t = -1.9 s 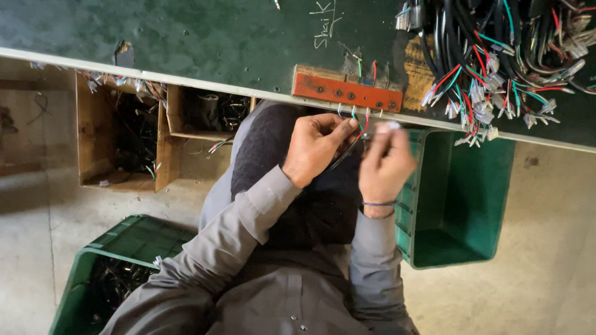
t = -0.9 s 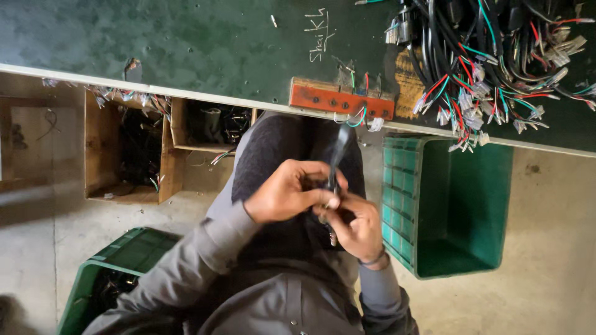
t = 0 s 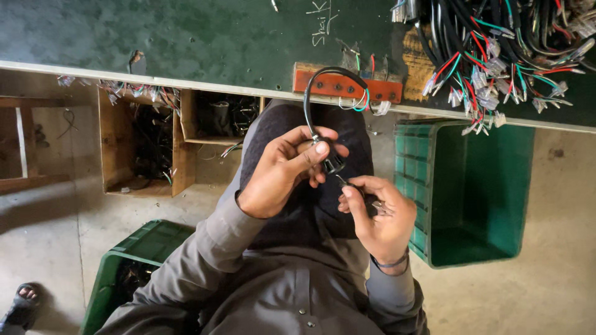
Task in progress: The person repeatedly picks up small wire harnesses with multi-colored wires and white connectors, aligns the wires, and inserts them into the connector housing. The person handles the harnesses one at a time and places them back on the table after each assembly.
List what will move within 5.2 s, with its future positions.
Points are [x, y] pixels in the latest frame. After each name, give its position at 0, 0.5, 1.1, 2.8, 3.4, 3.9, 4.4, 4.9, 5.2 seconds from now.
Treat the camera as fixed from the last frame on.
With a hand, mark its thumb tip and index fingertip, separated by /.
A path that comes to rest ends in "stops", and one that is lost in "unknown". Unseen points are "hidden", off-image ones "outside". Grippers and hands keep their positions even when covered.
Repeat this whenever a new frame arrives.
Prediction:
black ignition switch wire harness: [310, 126] [320, 126] [322, 132] hidden hidden hidden hidden hidden hidden
black ignition switch wire harness: hidden hidden hidden hidden [348, 191] [354, 205] [351, 209] [351, 203] [344, 169]
black-headed keys: [359, 194] [367, 205] [357, 190] hidden hidden hidden hidden hidden hidden
left hand: [322, 145]/[332, 135] [336, 160]/[342, 141] [343, 171]/[345, 149] [305, 36]/[321, 18] [328, 212]/[330, 197] [335, 194]/[351, 186] [338, 192]/[346, 180] [346, 180]/[350, 177] [340, 127]/[343, 126]
right hand: [348, 189]/[353, 183] [353, 193]/[360, 190] [348, 180]/[350, 174] outside [364, 176]/[355, 164] [361, 208]/[365, 199] [358, 211]/[356, 190] [353, 180]/[351, 179] [366, 124]/[374, 133]

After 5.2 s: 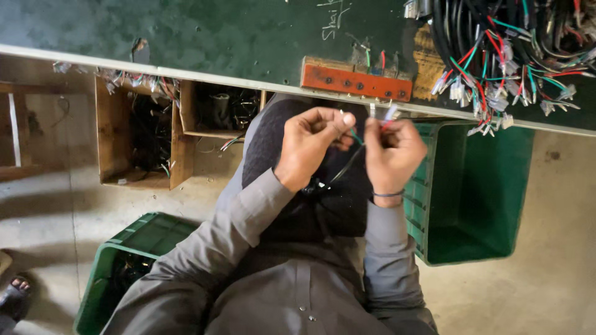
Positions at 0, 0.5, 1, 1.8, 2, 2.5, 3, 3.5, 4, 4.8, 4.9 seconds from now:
black ignition switch wire harness: [348, 165] [345, 156] [342, 144] [349, 136] [350, 134] [349, 140] [343, 155] [328, 157] [332, 123] [349, 137] [349, 135]
black-headed keys: [321, 185] [322, 187] [319, 183] [320, 184] [320, 183] [319, 185] [320, 208] [320, 233] [351, 187] [350, 226] [346, 217]
left hand: [347, 122]/[349, 121] [350, 110]/[351, 108] [348, 105]/[350, 112] [359, 111]/[357, 129] [359, 110]/[355, 130] [360, 109]/[358, 127] [361, 112]/[361, 126] [328, 200]/[341, 193] [347, 162]/[347, 152] [356, 185]/[368, 169] [358, 176]/[369, 158]
right hand: [372, 120]/[380, 130] [367, 108]/[370, 106] [379, 107]/[382, 105] [375, 102]/[379, 103] [379, 90]/[387, 90] [387, 110]/[386, 110] [317, 192]/[319, 185] [328, 216]/[320, 211] [341, 183]/[345, 187] [351, 199]/[335, 208] [351, 190]/[338, 198]

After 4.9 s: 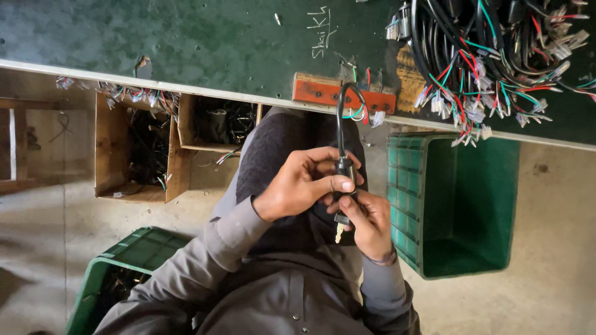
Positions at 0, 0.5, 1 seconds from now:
black ignition switch wire harness: [341, 144] [354, 145] [352, 145]
black-headed keys: [341, 224] [344, 209] [346, 209]
left hand: [350, 183]/[360, 166] [353, 121]/[363, 125] [362, 118]/[361, 126]
right hand: [345, 197]/[333, 206] [355, 192]/[344, 201] [356, 191]/[345, 199]

